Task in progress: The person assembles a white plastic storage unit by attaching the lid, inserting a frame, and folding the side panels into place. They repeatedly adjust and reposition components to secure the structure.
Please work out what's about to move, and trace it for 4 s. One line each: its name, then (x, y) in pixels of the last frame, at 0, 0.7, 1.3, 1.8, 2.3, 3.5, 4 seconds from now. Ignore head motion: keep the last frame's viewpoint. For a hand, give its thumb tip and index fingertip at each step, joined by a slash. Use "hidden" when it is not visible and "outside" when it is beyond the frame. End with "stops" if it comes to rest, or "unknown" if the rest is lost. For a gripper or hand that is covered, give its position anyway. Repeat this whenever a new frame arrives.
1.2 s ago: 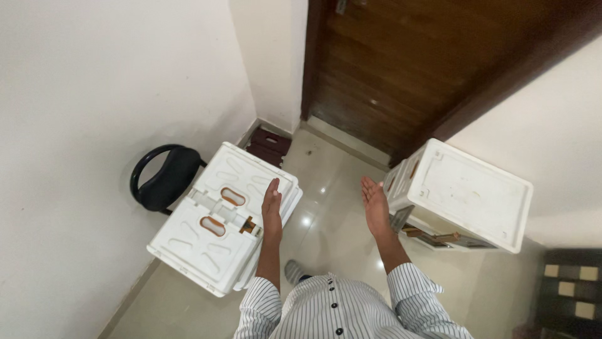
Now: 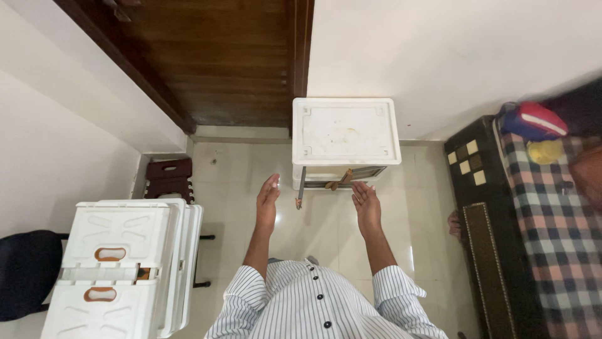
left hand: (275, 185)/(276, 174) (282, 164)/(285, 158) (289, 150)/(293, 149) (298, 156)/(298, 155) (303, 158)/(300, 154) (306, 157)/(299, 152) (303, 164)/(302, 160)
right hand: (374, 187)/(358, 181) (359, 180)/(350, 178) (332, 167)/(330, 167) (325, 173)/(326, 173) (326, 167)/(323, 171) (326, 165)/(329, 171) (332, 168)/(332, 168)

